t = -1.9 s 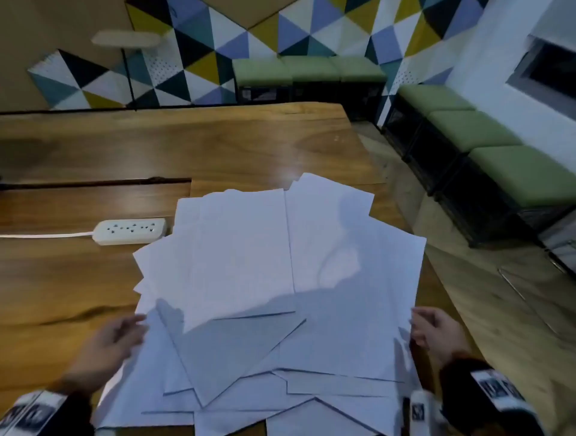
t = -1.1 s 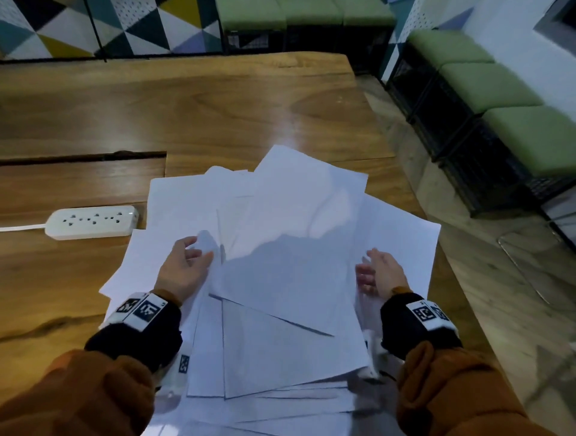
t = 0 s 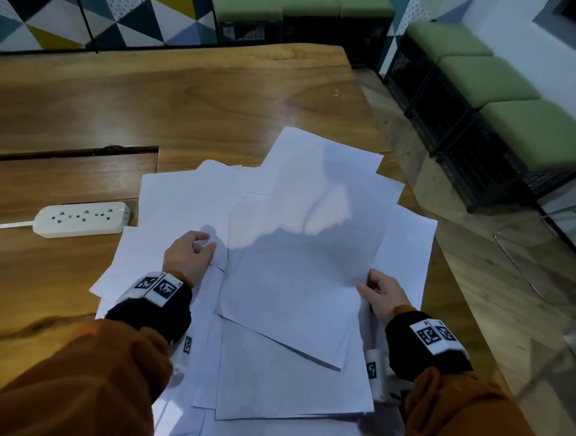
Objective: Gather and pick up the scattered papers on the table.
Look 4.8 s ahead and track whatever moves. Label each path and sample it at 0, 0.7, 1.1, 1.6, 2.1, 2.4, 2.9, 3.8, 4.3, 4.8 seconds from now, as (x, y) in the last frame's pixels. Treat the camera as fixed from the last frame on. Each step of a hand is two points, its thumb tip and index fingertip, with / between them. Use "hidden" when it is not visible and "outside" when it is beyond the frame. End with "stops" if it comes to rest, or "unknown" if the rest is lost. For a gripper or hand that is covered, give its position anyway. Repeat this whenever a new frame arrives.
white paper sheets: (284, 283) (282, 291) (279, 294) (282, 295) (285, 291) (276, 292) (273, 296) (273, 296) (280, 287) (278, 296)
left hand: (212, 241)/(207, 237) (220, 328)/(211, 329) (221, 273)/(224, 274) (244, 271)/(227, 260) (253, 279)/(241, 261) (153, 267)/(126, 253) (188, 303)/(178, 286) (188, 280)/(175, 275) (184, 259)/(179, 260) (194, 275)/(178, 262)
right hand: (358, 286)/(360, 290) (367, 290)/(369, 298) (351, 289)/(353, 295) (373, 262)/(391, 250) (340, 280)/(347, 272) (351, 285)/(357, 279) (359, 287)/(369, 276) (350, 295)/(361, 282) (352, 299)/(362, 281) (356, 304)/(356, 283)

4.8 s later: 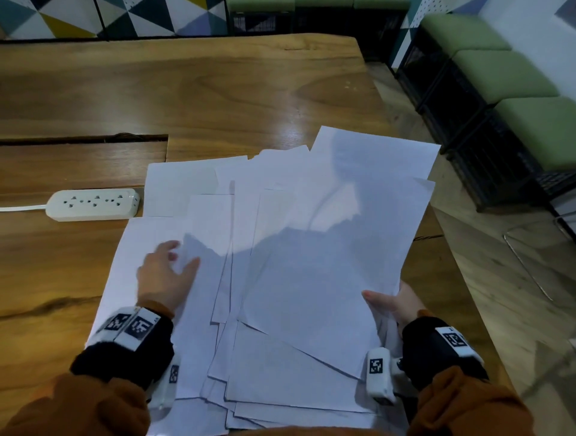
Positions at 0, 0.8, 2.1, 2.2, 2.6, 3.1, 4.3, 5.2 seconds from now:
white paper sheets: (284, 286) (297, 284) (288, 281) (286, 282) (282, 283) (280, 279) (276, 270) (274, 284)
left hand: (201, 262)/(185, 249) (252, 247)/(247, 247) (204, 216)/(190, 233) (224, 226)/(191, 227) (233, 263)/(232, 240) (223, 255)/(220, 236) (234, 254)/(231, 245) (228, 264)/(223, 248)
right hand: (361, 296)/(361, 275) (348, 295)/(352, 277) (351, 278)/(358, 271) (356, 276)/(373, 268) (351, 247)/(352, 229) (369, 234)/(367, 236) (314, 226)/(311, 227) (354, 271)/(351, 260)

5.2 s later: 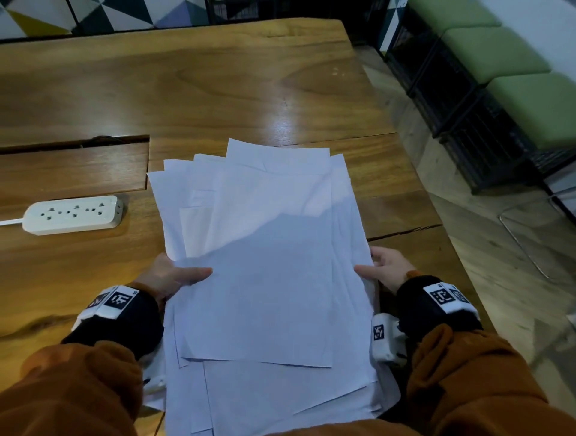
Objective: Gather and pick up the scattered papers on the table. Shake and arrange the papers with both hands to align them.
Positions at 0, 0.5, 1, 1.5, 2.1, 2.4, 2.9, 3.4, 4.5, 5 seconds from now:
white paper sheets: (270, 288) (265, 288) (270, 195) (304, 149) (307, 162) (300, 179) (314, 166) (304, 198) (291, 202) (269, 224)
left hand: (219, 271)/(214, 253) (225, 285)/(226, 261) (211, 233)/(201, 222) (209, 274)/(193, 247) (223, 312)/(193, 271) (227, 306)/(209, 262) (203, 280)/(183, 235) (195, 312)/(183, 211) (193, 320)/(187, 275) (189, 273)/(177, 287)
right hand: (352, 269)/(349, 256) (324, 251)/(318, 264) (350, 249)/(356, 238) (378, 275)/(400, 239) (379, 265)/(408, 233) (357, 257)/(380, 226) (381, 267)/(404, 225) (360, 263)/(381, 245) (393, 275)/(403, 285) (368, 288)/(366, 282)

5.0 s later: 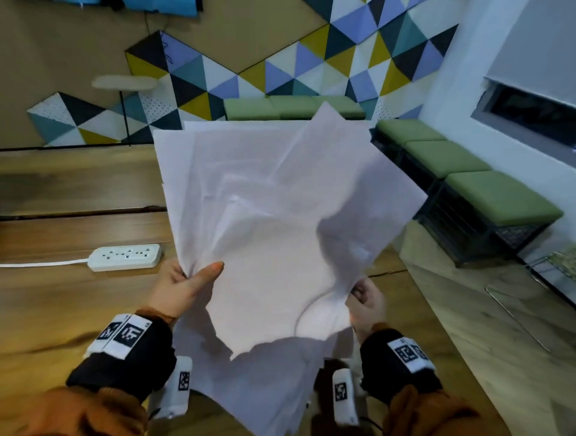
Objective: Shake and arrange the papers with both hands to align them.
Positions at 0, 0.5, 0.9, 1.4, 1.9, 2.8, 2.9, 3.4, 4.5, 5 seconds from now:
white paper sheets: (275, 243) (289, 194) (289, 236) (282, 205) (283, 214) (281, 232) (281, 224) (273, 234) (281, 252) (279, 253)
left hand: (227, 264)/(218, 273) (225, 238)/(227, 263) (237, 271)/(230, 283) (243, 253)/(230, 241) (245, 274)/(230, 223) (234, 239)/(220, 219) (236, 236)/(218, 213) (246, 256)/(231, 227) (250, 258)/(221, 212) (229, 247)/(208, 199)
right hand: (344, 299)/(339, 288) (343, 251)/(353, 243) (341, 271)/(353, 257) (327, 245)/(328, 247) (334, 247)/(347, 211) (332, 252)/(337, 225) (335, 245)/(342, 219) (296, 204)/(314, 107) (328, 257)/(335, 238) (330, 253)/(340, 230)

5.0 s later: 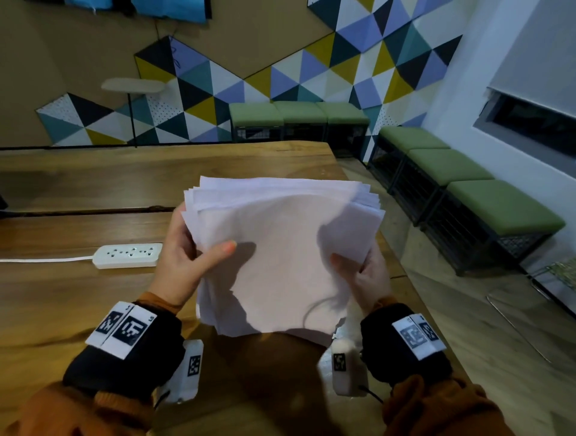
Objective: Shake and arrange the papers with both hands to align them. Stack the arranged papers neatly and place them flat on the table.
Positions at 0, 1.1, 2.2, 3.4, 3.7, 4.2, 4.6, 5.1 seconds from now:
white paper sheets: (281, 253) (272, 211) (285, 294) (279, 303) (279, 299) (278, 299) (277, 302) (279, 295)
left hand: (233, 246)/(213, 200) (224, 233)/(229, 219) (217, 297)/(214, 264) (213, 305)/(205, 275) (197, 294)/(193, 267) (175, 244)/(186, 254) (169, 250)/(191, 253) (197, 293)/(187, 273)
right hand: (330, 255)/(340, 233) (345, 300)/(335, 275) (363, 304)/(371, 278) (380, 256)/(387, 253) (380, 264)/(380, 258) (356, 302)/(383, 254) (355, 306)/(364, 281) (360, 311)/(368, 281)

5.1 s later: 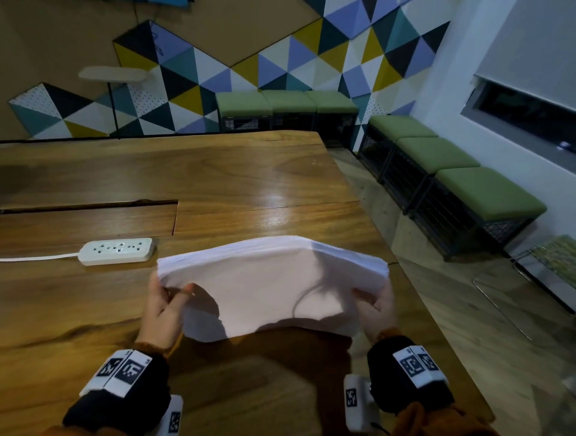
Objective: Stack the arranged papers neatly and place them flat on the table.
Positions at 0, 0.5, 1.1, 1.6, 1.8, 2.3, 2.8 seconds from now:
white paper sheets: (273, 286) (276, 278) (285, 245) (284, 259) (284, 261) (285, 260) (278, 271)
left hand: (189, 287)/(179, 266) (195, 287)/(195, 272) (235, 230)/(179, 163) (231, 261)/(226, 241) (233, 262)/(222, 241) (227, 273)/(225, 250) (229, 275)/(225, 280)
right hand: (354, 298)/(361, 269) (346, 302)/(367, 275) (337, 259)/(337, 262) (330, 279)/(331, 264) (333, 282)/(336, 263) (331, 288)/(340, 260) (327, 291)/(326, 279)

